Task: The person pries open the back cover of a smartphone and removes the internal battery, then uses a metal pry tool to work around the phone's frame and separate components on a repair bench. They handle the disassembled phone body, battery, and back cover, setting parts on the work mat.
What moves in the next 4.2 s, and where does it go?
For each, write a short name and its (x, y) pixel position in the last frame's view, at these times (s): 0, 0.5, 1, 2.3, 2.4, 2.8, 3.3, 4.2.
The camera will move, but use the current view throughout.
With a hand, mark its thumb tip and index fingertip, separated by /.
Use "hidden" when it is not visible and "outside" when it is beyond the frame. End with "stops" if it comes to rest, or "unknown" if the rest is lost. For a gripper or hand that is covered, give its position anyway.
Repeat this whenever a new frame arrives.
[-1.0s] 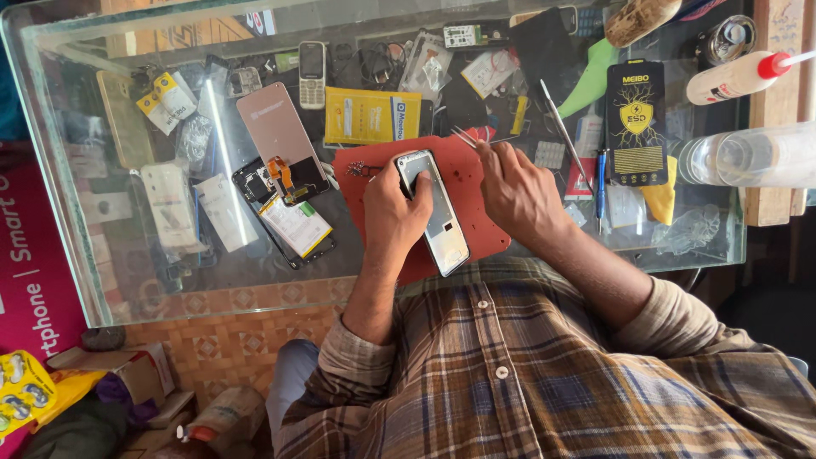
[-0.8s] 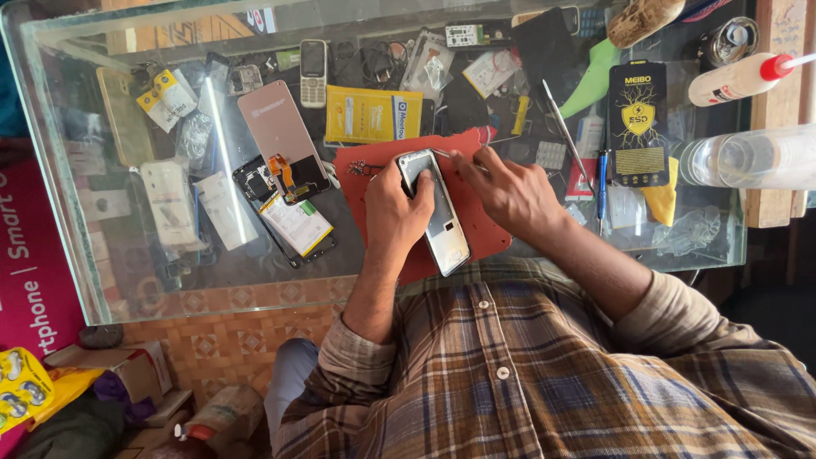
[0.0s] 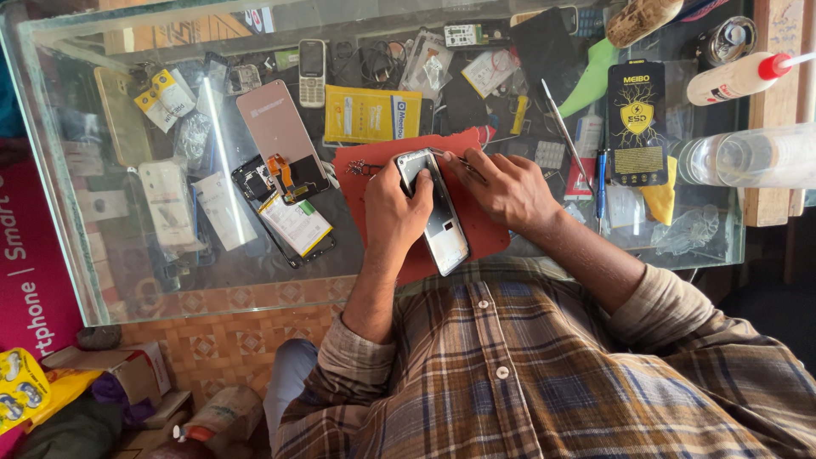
smartphone frame: (432, 212) (433, 211) (433, 210) (422, 195) stops
metal tweezers: (462, 163) (460, 161) (471, 205) (494, 247) (494, 248) (494, 246) (488, 240) (474, 220)
left hand: (425, 172)/(420, 167) (427, 171)/(422, 163) (424, 172)/(418, 171) (401, 158)/(395, 134) stops
right hand: (475, 181)/(448, 154) (479, 180)/(456, 152) (491, 220)/(471, 197) (510, 268)/(495, 240) (509, 269)/(494, 241) (511, 268)/(496, 241) (502, 266)/(489, 235) (494, 248)/(475, 216)

